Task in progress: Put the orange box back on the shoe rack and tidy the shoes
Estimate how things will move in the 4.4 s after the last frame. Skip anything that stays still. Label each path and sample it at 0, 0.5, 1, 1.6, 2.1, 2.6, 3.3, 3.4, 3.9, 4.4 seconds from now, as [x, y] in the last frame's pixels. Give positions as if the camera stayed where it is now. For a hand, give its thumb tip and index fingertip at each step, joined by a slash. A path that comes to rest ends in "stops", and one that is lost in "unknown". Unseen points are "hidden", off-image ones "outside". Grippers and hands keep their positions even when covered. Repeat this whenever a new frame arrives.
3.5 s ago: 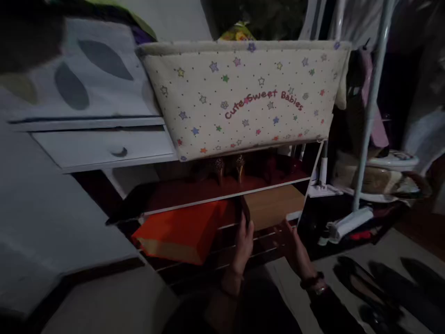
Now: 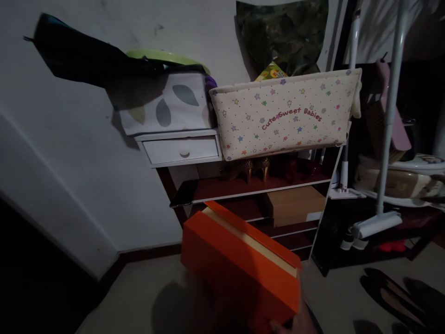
orange shoe box: [242, 267] [246, 263] [248, 239] [244, 217] [245, 211] [247, 210] stops
brown cardboard shoe box: [296, 206] [296, 206] [296, 206] [296, 206] [294, 204] [290, 201] [295, 196] stops
gold high-heeled shoe: [248, 170] [248, 170] [248, 170] [248, 170] [248, 170] [248, 170] [248, 170] [248, 170] [241, 172] [234, 175]
right hand: [269, 315]/[287, 265] [278, 285]/[278, 262] [265, 268]/[259, 259] [278, 242]/[280, 235] [318, 193]/[313, 193] [313, 192]/[308, 191] [322, 197]/[324, 193] [321, 196]/[321, 192] [270, 172]/[271, 162] [257, 167]/[257, 166]

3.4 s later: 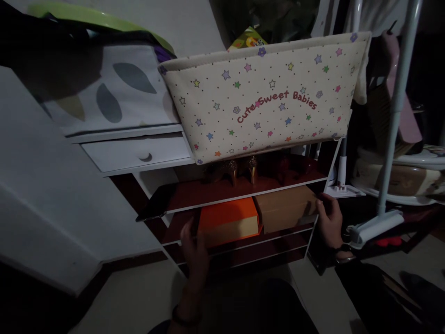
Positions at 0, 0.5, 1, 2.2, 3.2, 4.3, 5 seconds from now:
gold high-heeled shoe: [233, 171] [225, 175] [217, 178] [208, 181] stops
gold high-heeled shoe: [253, 168] [253, 168] [249, 171] [234, 177] stops
dark red shoe: [284, 169] [284, 169] [284, 169] [284, 169] [284, 169] hidden [256, 170]
dark red shoe: [306, 166] [306, 166] [306, 166] [306, 166] hidden [301, 160] [276, 165]
right hand: [318, 201]/[318, 194] [259, 174]/[260, 161] [243, 168]/[245, 167] [222, 172]/[228, 173] unknown

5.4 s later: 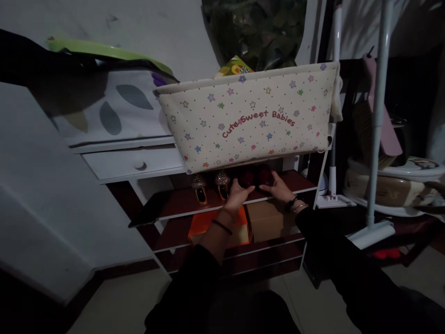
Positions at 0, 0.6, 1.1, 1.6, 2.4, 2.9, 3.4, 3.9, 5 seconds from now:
dark red shoe: [246, 179] [243, 183] [239, 187] stops
dark red shoe: [265, 177] [264, 177] [256, 185] stops
right hand: [258, 187]/[262, 172] [257, 187]/[260, 173] [264, 189]/[272, 177] [266, 292]/[267, 284] outside/[286, 267] outside/[277, 264] unknown

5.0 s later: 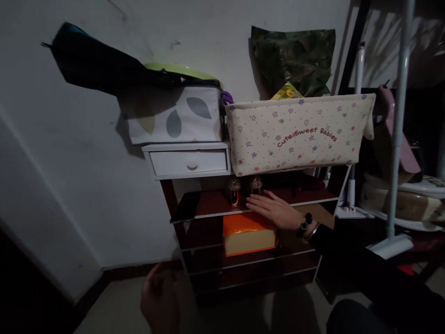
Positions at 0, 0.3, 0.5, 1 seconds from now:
gold high-heeled shoe: [257, 186] [271, 183] stops
left hand: [170, 271]/[162, 265] [169, 273]/[159, 266] [173, 271]/[166, 265] [187, 217]/[187, 213]
right hand: [270, 207]/[252, 200] [272, 200]/[265, 188] [244, 215]/[227, 208] [282, 250]/[263, 238]

